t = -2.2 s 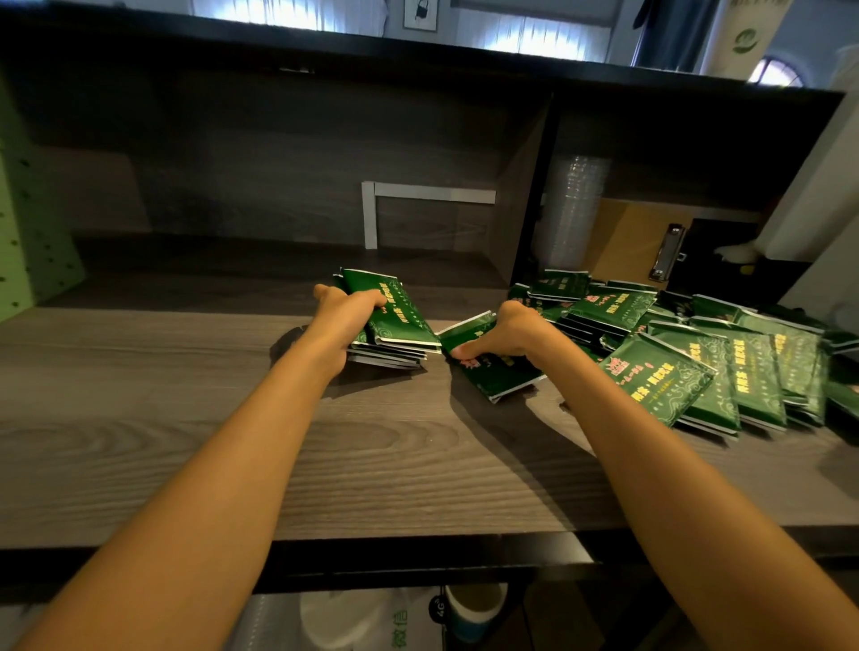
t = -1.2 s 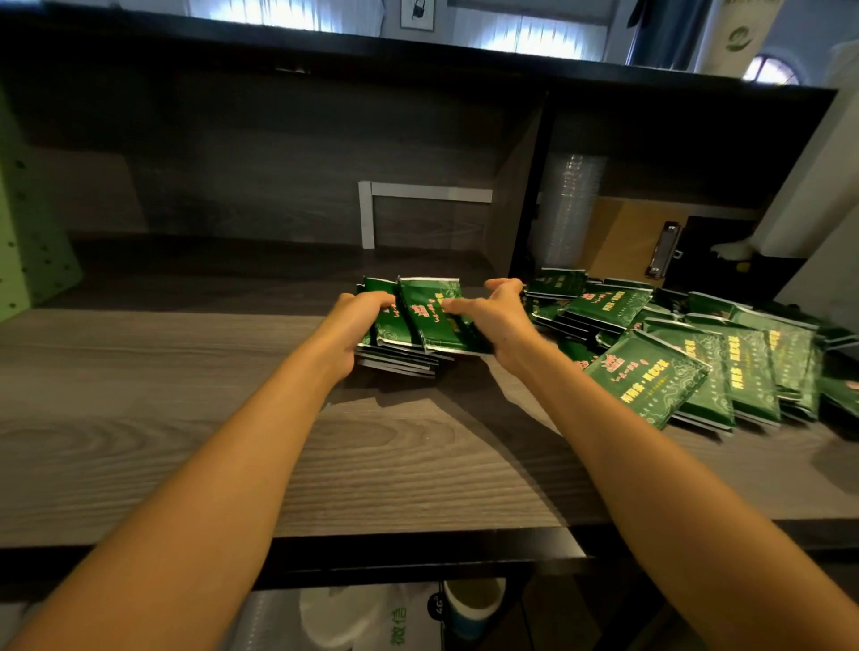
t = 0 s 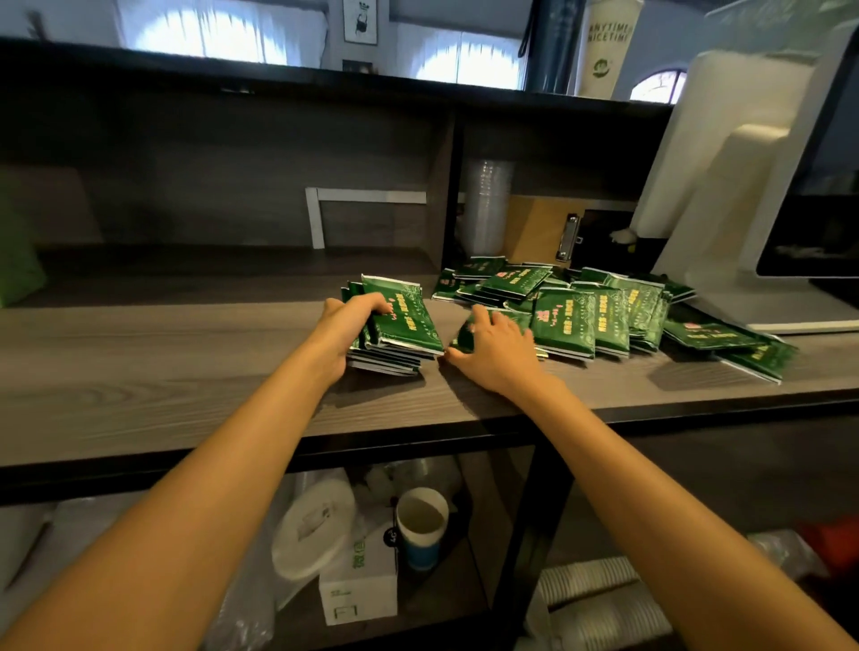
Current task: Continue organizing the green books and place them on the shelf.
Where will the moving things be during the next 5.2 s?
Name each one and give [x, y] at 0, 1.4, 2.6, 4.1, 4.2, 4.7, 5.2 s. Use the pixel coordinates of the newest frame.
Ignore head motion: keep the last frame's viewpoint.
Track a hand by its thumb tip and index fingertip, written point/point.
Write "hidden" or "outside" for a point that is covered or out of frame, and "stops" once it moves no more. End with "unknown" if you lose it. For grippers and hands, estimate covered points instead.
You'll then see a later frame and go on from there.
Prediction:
stack of green packets: [392, 330] [338, 311] [426, 318] [362, 306] [365, 307] [339, 299] [315, 290]
green packet: [494, 333] [363, 281] [434, 297] hidden hidden hidden hidden
green packet: [564, 323] [564, 323] [539, 332] [367, 284] [370, 285] [340, 280] [321, 276]
green packet: hidden [498, 329] [498, 329] [527, 340] [529, 340] [407, 330] [420, 325]
left hand: [396, 304]/[369, 308] [325, 282]/[299, 285] [429, 295]/[395, 297] [365, 282]/[346, 288] [368, 282]/[347, 289] [338, 283]/[294, 290] [320, 279]/[269, 279]
right hand: [441, 347]/[473, 308] [372, 287]/[385, 277] [503, 337]/[556, 294] [447, 321]/[466, 314] [446, 329]/[472, 316] [390, 342]/[395, 299] [399, 310]/[426, 306]

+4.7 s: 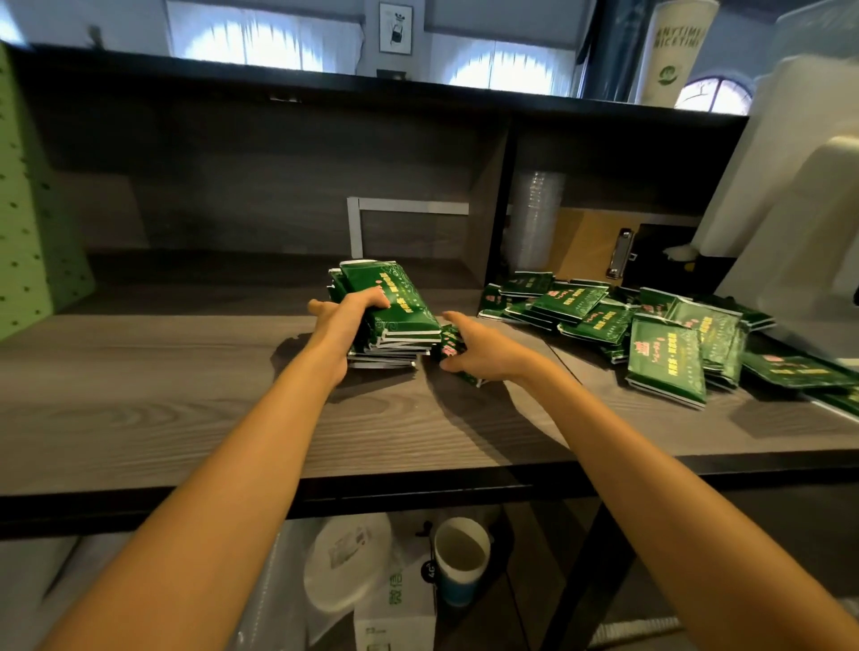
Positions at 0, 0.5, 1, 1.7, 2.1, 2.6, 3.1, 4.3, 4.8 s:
stack of green packets: [387, 317] [362, 306] [395, 305] [414, 321] [414, 324] [410, 329] [416, 324] [450, 301] [418, 299]
green packet: [391, 298] [371, 292] hidden hidden hidden hidden hidden hidden hidden
green packet: [456, 352] [469, 347] [425, 313] [419, 330] [415, 331] [410, 335] [418, 330] [453, 280] [420, 279]
green packet: [569, 299] [569, 299] [569, 299] [569, 299] [569, 299] [569, 299] [569, 299] [576, 299] [506, 280]
left hand: [388, 301]/[339, 305] [369, 296]/[315, 293] [394, 320]/[374, 266] [417, 274]/[378, 234] [430, 265]/[406, 221] [453, 235]/[438, 205] [351, 260]/[430, 280] [453, 284]/[459, 295] [424, 281]/[417, 293]
right hand: [438, 364]/[442, 317] [448, 330]/[474, 326] [421, 310]/[423, 272] [414, 347]/[415, 283] [412, 359]/[415, 292] [407, 357]/[417, 289] [410, 357]/[416, 294] [521, 324]/[549, 294] [515, 287]/[509, 263]

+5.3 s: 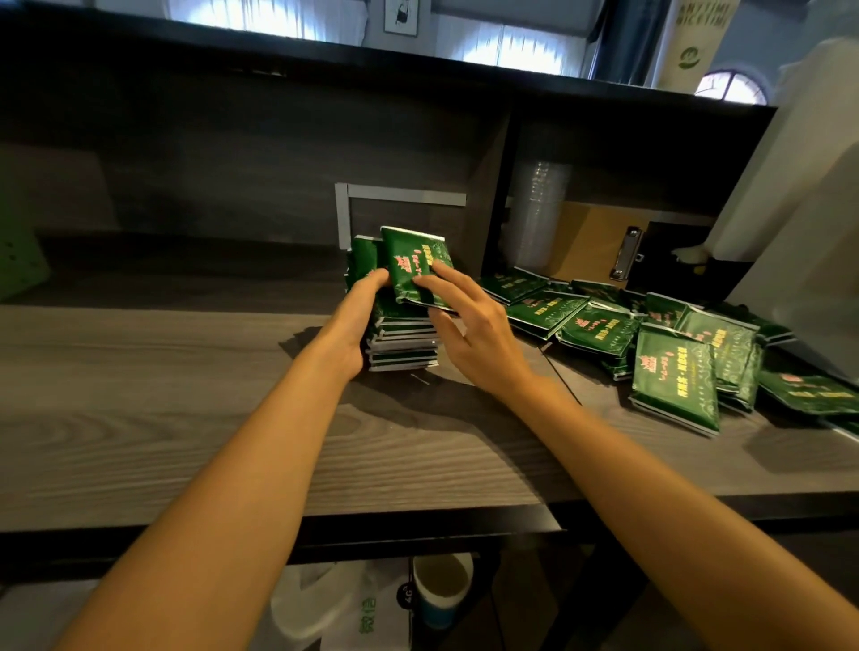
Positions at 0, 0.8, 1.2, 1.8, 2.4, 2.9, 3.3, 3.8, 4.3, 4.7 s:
stack of green packets: [400, 319] [439, 313] [436, 323] [434, 323] [425, 331] [427, 324] [414, 270] outside outside hidden
green packet: [419, 267] [450, 323] [441, 332] [437, 332] [427, 343] [428, 333] [416, 248] outside hidden hidden
left hand: [391, 272]/[412, 290] [436, 341]/[421, 277] [469, 316]/[418, 258] [466, 292]/[445, 231] [484, 259]/[458, 205] [410, 361]/[432, 306] [413, 276]/[420, 276] outside unknown
right hand: [431, 310]/[416, 279] [447, 359]/[427, 306] [438, 364]/[428, 295] [436, 359]/[442, 274] [420, 366]/[435, 296] [433, 372]/[427, 313] [422, 291]/[417, 277] outside unknown

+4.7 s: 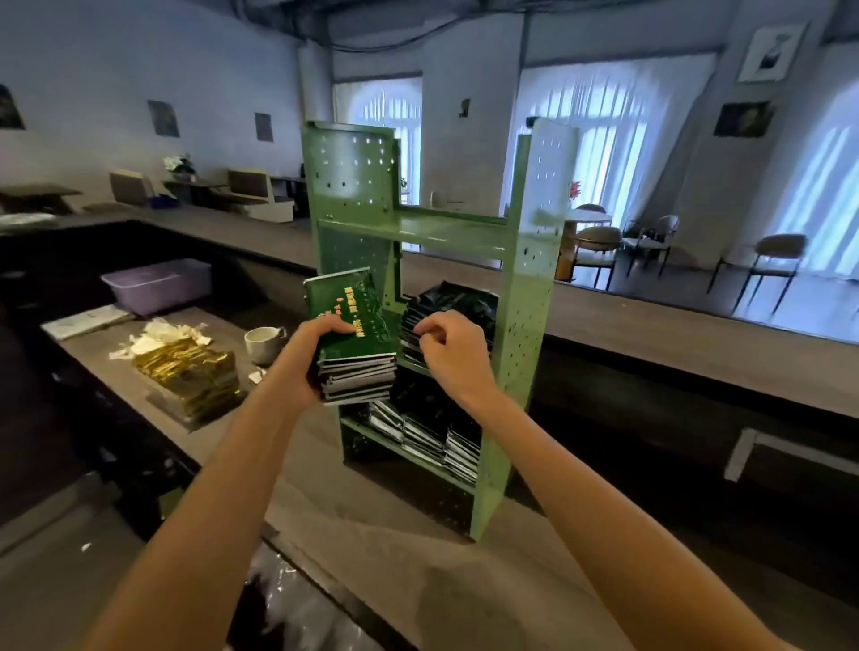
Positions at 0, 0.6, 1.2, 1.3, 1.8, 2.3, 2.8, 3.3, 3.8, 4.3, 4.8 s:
stack of green packets: [350, 336] [375, 298] [395, 311] [396, 312] [397, 312] [401, 307] [401, 307] hidden hidden hidden hidden
green packet: [348, 314] [377, 272] [399, 288] [399, 288] [401, 290] [386, 281] hidden hidden hidden hidden hidden
left hand: [355, 332]/[367, 333] [381, 283]/[383, 296] [395, 294]/[394, 306] [394, 285]/[394, 303] [391, 277]/[408, 304] [372, 290]/[373, 283] [629, 518]/[622, 513] outside outside outside outside
right hand: [425, 335]/[413, 331] [404, 323]/[420, 286] [414, 322]/[425, 292] [413, 322]/[425, 292] [408, 327]/[425, 291] [439, 361]/[440, 347] [710, 619]/[710, 603] outside outside outside outside

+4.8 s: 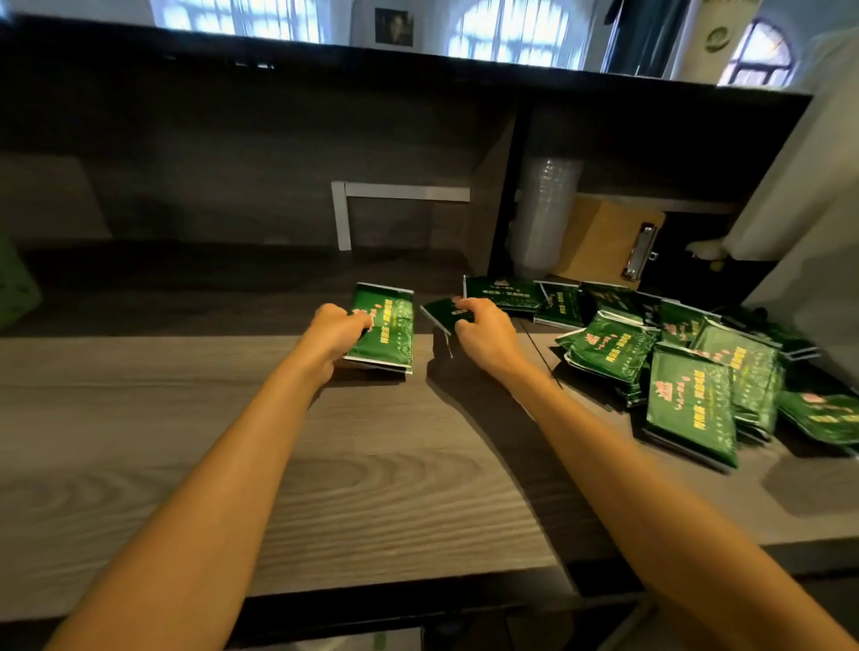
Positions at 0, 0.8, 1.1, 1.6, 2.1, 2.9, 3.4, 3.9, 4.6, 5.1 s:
green packet: [381, 326] [354, 334] [347, 325] [338, 317] [363, 334] [344, 328] [360, 325] [370, 331] [377, 332] [383, 343]
green packet: [447, 315] [429, 355] [422, 355] [438, 306] [386, 319] [351, 318] [367, 316] [376, 321] [383, 325] [382, 327]
green packet: [502, 294] [502, 294] [502, 294] [502, 294] [502, 294] [441, 308] [444, 314] [466, 354] [463, 353] [421, 325]
left hand: [371, 320]/[371, 329] [348, 338]/[346, 330] [344, 338]/[340, 321] [326, 310]/[318, 305] [365, 295]/[363, 309] [341, 313]/[325, 306] [358, 310]/[342, 302] [366, 314]/[349, 303] [372, 314]/[356, 303] [377, 318]/[375, 315]
right hand: [463, 321]/[459, 303] [418, 339]/[461, 345] [401, 355]/[455, 346] [462, 306]/[459, 290] [399, 324]/[416, 294] [460, 314]/[464, 337] [414, 317]/[425, 305] [440, 342]/[493, 312] [452, 343]/[487, 321] [435, 329]/[460, 298]

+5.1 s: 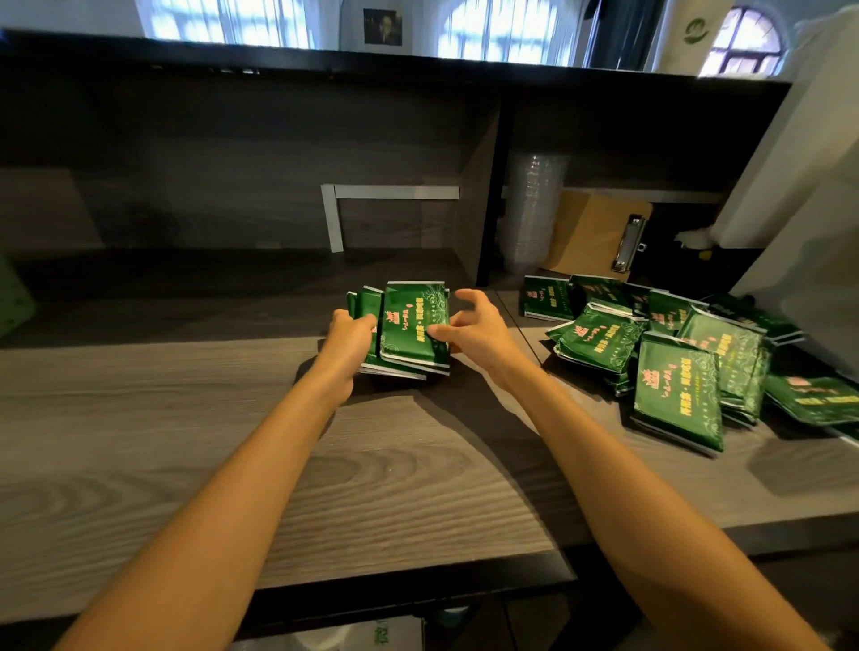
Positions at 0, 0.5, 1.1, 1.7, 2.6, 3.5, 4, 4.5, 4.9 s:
green packet: [376, 342] [396, 345] [415, 349] [374, 336] [376, 334] [403, 349] [398, 348] stops
green packet: [415, 323] [403, 326] [420, 333] [378, 321] [375, 318] hidden hidden hidden hidden
green packet: [600, 337] [600, 337] [607, 334] [430, 332] [429, 296] [411, 322] [406, 321] [401, 321] [394, 317]
green packet: hidden hidden hidden [576, 353] [576, 353] [593, 353] [509, 359] [499, 359] [464, 311]
left hand: [369, 318]/[367, 315] [379, 294]/[377, 312] [418, 333]/[398, 323] [377, 318]/[353, 312] [363, 310]/[345, 310] [408, 320]/[382, 315] [403, 320]/[378, 314] [399, 319]/[373, 314] [398, 314]/[368, 312]
right hand: [426, 327]/[451, 295] [412, 332]/[434, 287] [542, 346]/[576, 306] [435, 344]/[431, 322] [449, 316]/[443, 304] [522, 334]/[539, 314] [479, 357]/[502, 323] [480, 337]/[500, 326] [473, 301]/[496, 286]

